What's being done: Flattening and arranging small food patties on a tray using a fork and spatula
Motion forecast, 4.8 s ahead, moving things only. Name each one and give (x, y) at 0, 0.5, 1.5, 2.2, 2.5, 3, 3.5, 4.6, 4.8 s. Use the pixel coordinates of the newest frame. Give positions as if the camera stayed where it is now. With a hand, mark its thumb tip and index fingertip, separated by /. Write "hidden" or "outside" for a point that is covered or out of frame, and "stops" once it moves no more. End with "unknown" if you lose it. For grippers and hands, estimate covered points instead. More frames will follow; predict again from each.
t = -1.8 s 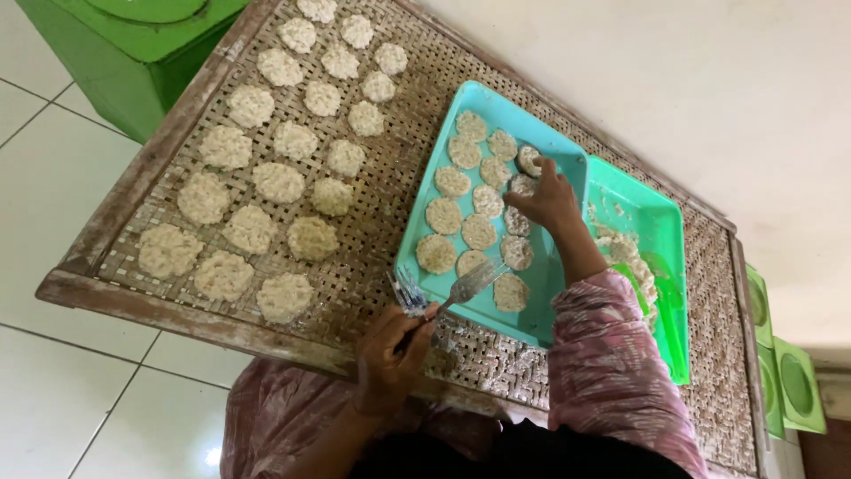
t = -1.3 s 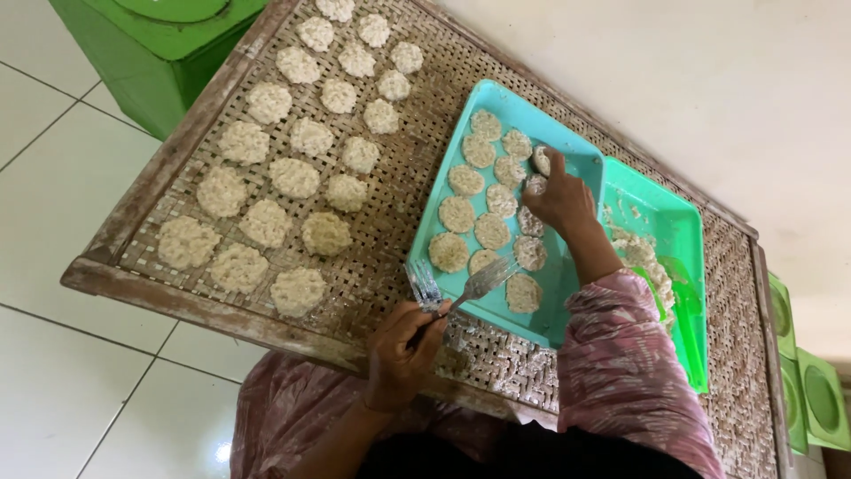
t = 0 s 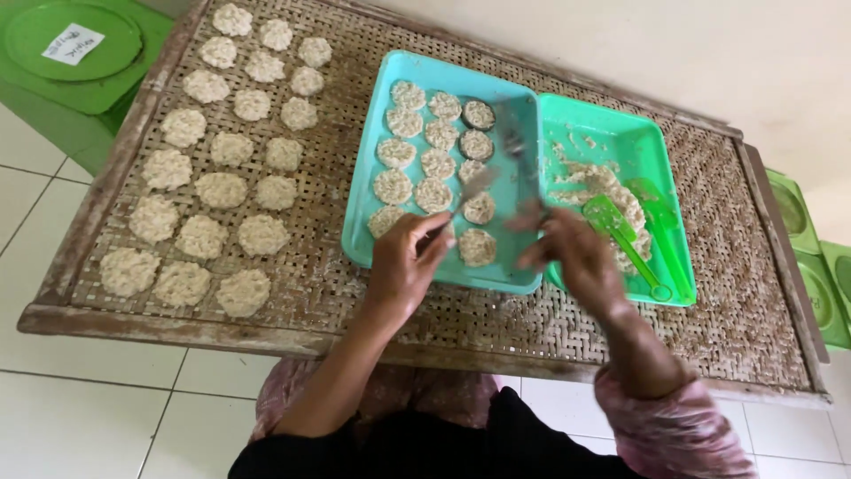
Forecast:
large metal fork: (456, 209) (447, 175) (443, 180) stops
small metal fork: (529, 186) (533, 187) (528, 192) (531, 187) (542, 159) (531, 156) (541, 141) (505, 138) (502, 134)
dark metal ring mold: (479, 114) (479, 114) (479, 114) (479, 114) (479, 114) (479, 114) (479, 114) (463, 119) (459, 114)
left hand: (448, 233)/(445, 212) (434, 209)/(439, 187) (433, 211)/(439, 189) (433, 211)/(439, 191) (431, 211)/(437, 189) (437, 215)/(442, 195) stops
right hand: (547, 217)/(524, 203) (564, 200)/(545, 191) (558, 206)/(537, 192) (563, 203)/(541, 190) (566, 172)/(554, 163) (552, 164)/(542, 158) (558, 152)/(547, 142) (532, 152)/(524, 140) (524, 148)/(514, 134)

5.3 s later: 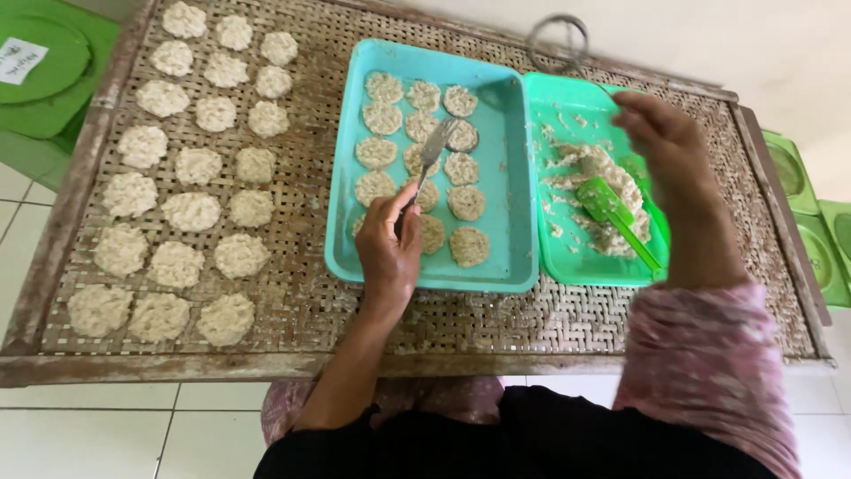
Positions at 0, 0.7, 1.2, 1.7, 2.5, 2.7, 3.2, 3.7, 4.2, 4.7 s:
large metal fork: (423, 173) (422, 177) (425, 176) (426, 177) (423, 177) (424, 175) (425, 177) (430, 176) (430, 180) (389, 185)
small metal fork: (601, 88) (579, 135) (518, 158) (520, 158) (573, 95) (609, 139) (580, 204) (606, 262) (611, 271) (611, 271)
dark metal ring mold: (557, 44) (555, 168) stops
dark metal ring mold: (460, 136) (460, 136) (460, 136) (461, 134) (521, 78) (564, 132) (564, 150) stops
left hand: (418, 213)/(412, 183) (416, 214)/(413, 187) (414, 211)/(417, 186) (415, 212)/(417, 188) (418, 215)/(414, 187) (418, 215)/(415, 187) (414, 209)/(419, 185) (423, 210)/(426, 189) (419, 216)/(423, 193) (381, 232)/(379, 204)
right hand: (624, 120)/(617, 97) (616, 126)/(596, 129) (545, 165)/(533, 159) (555, 170)/(540, 164) (603, 128)/(599, 110) (638, 159)/(630, 149) (589, 230)/(593, 224) (610, 282)/(610, 279) (613, 293)/(624, 281) (629, 275)/(632, 239)

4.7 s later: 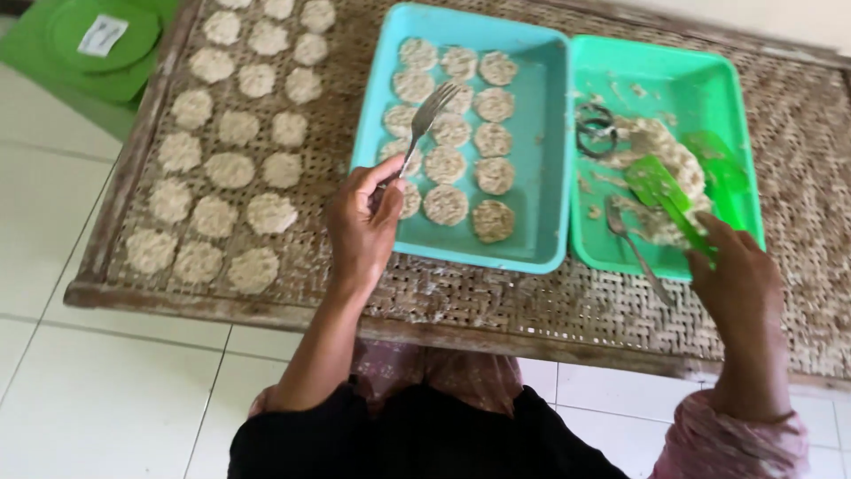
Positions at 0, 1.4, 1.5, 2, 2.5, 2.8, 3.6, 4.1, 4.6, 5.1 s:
large metal fork: (412, 141) (614, 263) (624, 255) (627, 206) (646, 236) (640, 223) (644, 242) (617, 212) (651, 217) (630, 228)
lime green spatula: (670, 204) (665, 246) (668, 247) (678, 252) (673, 239) (666, 243) (657, 252) (658, 261) (707, 245) (690, 237)
left hand: (402, 190)/(402, 160) (541, 266)/(579, 263) (551, 253)/(588, 253) (557, 203)/(589, 200) (593, 232)/(620, 231) (586, 215)/(608, 216) (593, 240)/(621, 238) (572, 214)/(597, 211) (596, 227)/(627, 214) (573, 234)/(610, 226)
right hand: (693, 257)/(701, 216) (687, 304)/(681, 276) (692, 307)/(688, 279) (705, 310)/(697, 284) (694, 299)/(692, 271) (688, 304)/(691, 277) (684, 303)/(681, 275) (693, 315)/(692, 290) (729, 298)/(722, 267) (702, 298)/(701, 264)

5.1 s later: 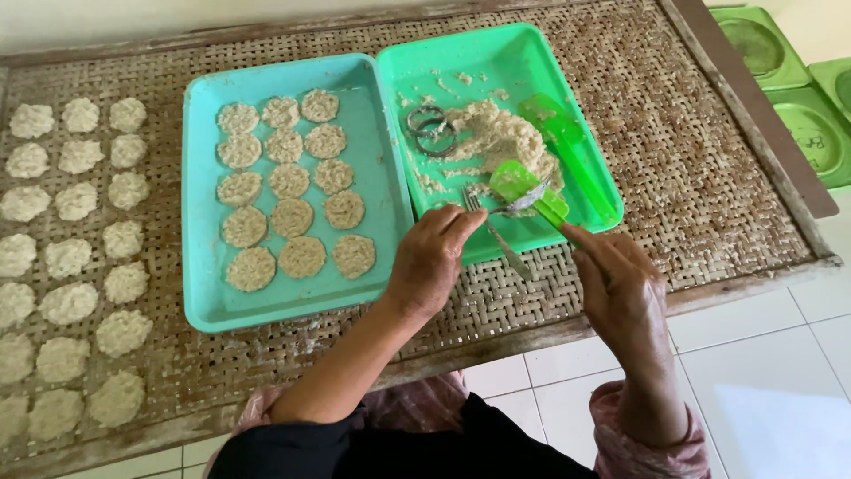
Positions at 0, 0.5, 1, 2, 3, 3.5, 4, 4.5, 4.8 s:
large metal fork: (503, 209) (490, 187) (478, 186) (473, 218) (227, 288) (196, 301) (209, 314) stops
lime green spatula: (544, 204) (549, 219) (557, 219) (539, 182) (597, 149) (379, 222) (262, 231) (266, 237) (260, 241)
left hand: (459, 231)/(484, 214) (448, 211)/(471, 193) (445, 214)/(461, 197) (461, 235)/(466, 221) (241, 339)/(231, 312) (223, 341)/(197, 318) (223, 353)/(203, 333) (229, 355)/(210, 334) (228, 353)/(211, 334)
right hand: (575, 253)/(562, 223) (588, 265)/(572, 238) (609, 271)/(590, 246) (582, 223)/(565, 194) (633, 189)/(620, 171) (434, 243)/(417, 218) (305, 227)/(281, 220) (302, 225)/(281, 225) (300, 215)/(273, 228)

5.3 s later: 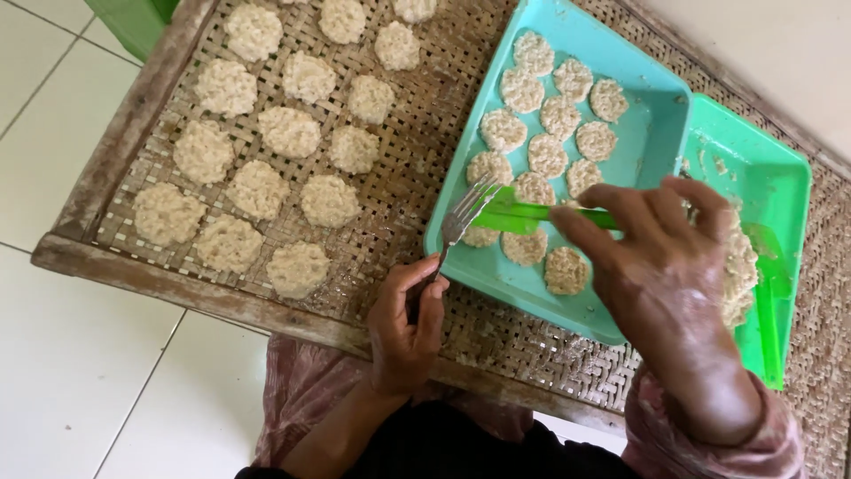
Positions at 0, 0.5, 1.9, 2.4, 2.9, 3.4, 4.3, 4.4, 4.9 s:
large metal fork: (447, 245) (448, 241) (460, 206) (462, 173) (472, 183) (464, 169) (483, 190) (460, 181) (439, 220)
lime green spatula: (532, 213) (580, 210) (646, 290) (628, 299) (628, 316) (616, 281) (620, 304) (636, 300) (595, 231)
green plastic dough tray: (738, 237) (738, 237) (738, 237) (729, 231) (734, 255) (743, 241) stops
left hand: (437, 292)/(435, 264) (439, 286)/(435, 258) (445, 241)/(439, 221) (453, 219)/(452, 189) (461, 224)/(458, 192) (451, 211)/(451, 178) (469, 227)/(470, 201) (445, 222)/(443, 197) (429, 264)/(422, 237)
right hand: (600, 193)/(559, 206) (650, 249)/(635, 227) (654, 304)/(662, 315) (637, 317)/(649, 315) (638, 327)/(648, 333) (633, 284)/(621, 289) (620, 322)/(615, 307) (637, 321)/(638, 294) (643, 283)/(644, 248)

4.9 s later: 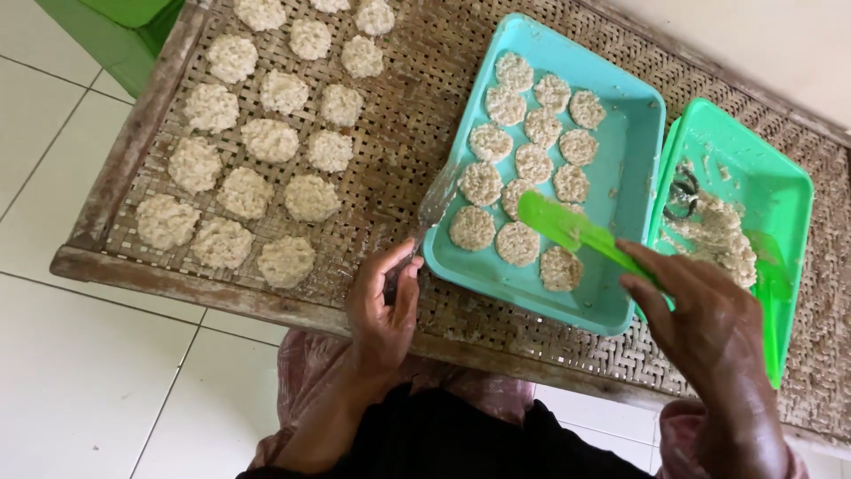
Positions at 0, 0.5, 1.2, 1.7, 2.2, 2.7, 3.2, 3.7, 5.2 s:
large metal fork: (423, 229) (424, 236) (427, 240) (426, 240) (427, 242) (427, 240) (423, 242) (421, 237) outside
lime green spatula: (580, 232) (539, 226) (536, 236) (566, 218) (549, 243) (539, 225) (518, 206) (503, 233) outside
round rice patty: (472, 228) (472, 228) (472, 228) (472, 228) (472, 228) (472, 228) (464, 226) (453, 247) outside
left hand: (414, 272)/(407, 246) (416, 275)/(411, 248) (418, 278)/(414, 253) (418, 277)/(414, 252) (419, 278)/(414, 251) (416, 279)/(413, 252) (413, 280)/(408, 256) (412, 278)/(406, 253) outside
right hand: (629, 281)/(629, 247) (593, 245)/(583, 229) (624, 227)/(586, 225) (623, 251)/(615, 217) (604, 260)/(594, 243) (595, 237)/(578, 220) (589, 191)/(551, 184) (545, 237)/(523, 218) outside

